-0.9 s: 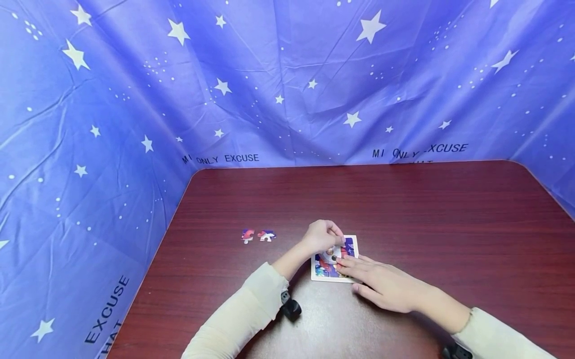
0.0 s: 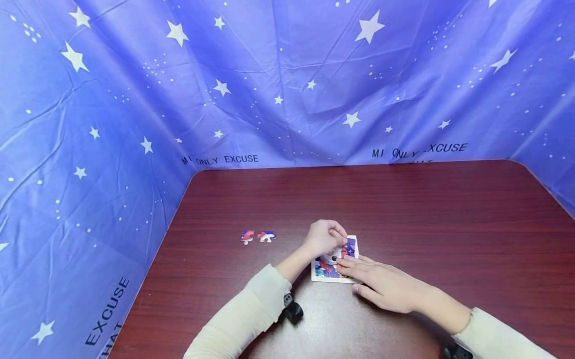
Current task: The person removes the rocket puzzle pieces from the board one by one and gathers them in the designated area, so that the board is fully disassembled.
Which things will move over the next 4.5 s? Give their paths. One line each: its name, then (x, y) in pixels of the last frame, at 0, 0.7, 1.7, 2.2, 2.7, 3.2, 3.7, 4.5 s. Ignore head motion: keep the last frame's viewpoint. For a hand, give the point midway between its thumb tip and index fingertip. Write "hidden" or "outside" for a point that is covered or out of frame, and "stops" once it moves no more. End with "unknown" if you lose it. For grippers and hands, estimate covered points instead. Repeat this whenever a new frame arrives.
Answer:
purple corner puzzle piece: (350, 243) (341, 243) (319, 241) (305, 239) (294, 234) (294, 236) (294, 236) hidden
left hand: (351, 241) (342, 240) (320, 238) (306, 235) (295, 231) (295, 232) (296, 231) (316, 240)

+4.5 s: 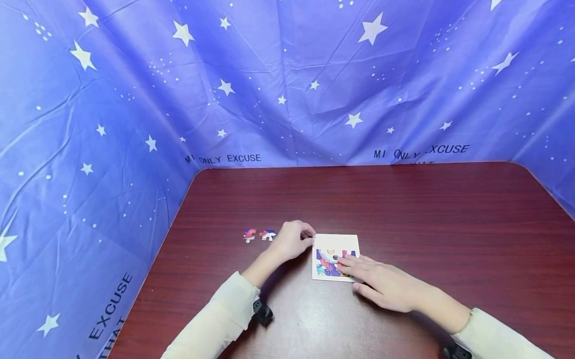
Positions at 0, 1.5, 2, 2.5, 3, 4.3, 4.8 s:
left hand: (318, 239) (324, 259) (325, 260) (327, 259) (328, 260) (325, 247) (323, 248)

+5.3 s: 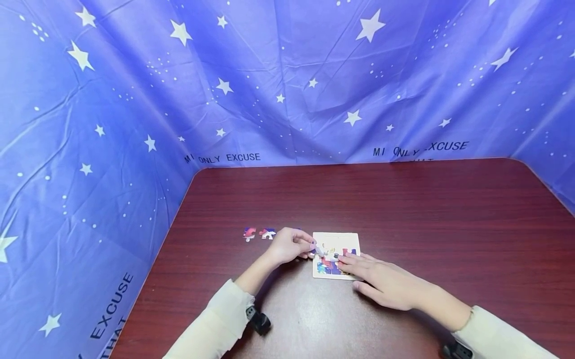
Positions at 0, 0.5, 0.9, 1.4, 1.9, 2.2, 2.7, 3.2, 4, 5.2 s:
white and purple edge puzzle piece: (318, 250) (305, 250) (292, 251) (270, 254) (254, 252) (249, 252) stops
left hand: (320, 247) (306, 249) (292, 249) (269, 251) (252, 250) (247, 250) (244, 248) (243, 248) (243, 249) (255, 237)

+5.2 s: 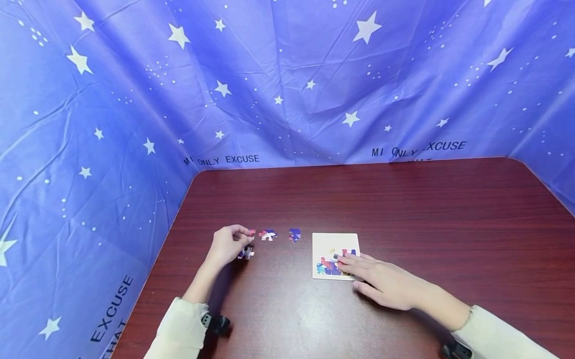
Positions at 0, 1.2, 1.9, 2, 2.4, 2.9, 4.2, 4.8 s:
left hand: (254, 239) (333, 253) (334, 252) (335, 252) (334, 252) (339, 247) stops

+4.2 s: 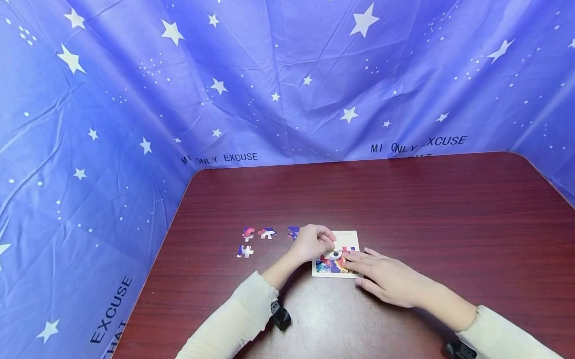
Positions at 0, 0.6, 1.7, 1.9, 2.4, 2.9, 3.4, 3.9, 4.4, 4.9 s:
white puzzle piece with black spot: (335, 254) (336, 254) (327, 255) (324, 255) (314, 256) (300, 256) (288, 257) (271, 255) (266, 253) (265, 252)
left hand: (339, 246) (342, 247) (329, 247) (326, 246) (316, 248) (303, 250) (290, 251) (272, 250) (266, 249) (265, 249)

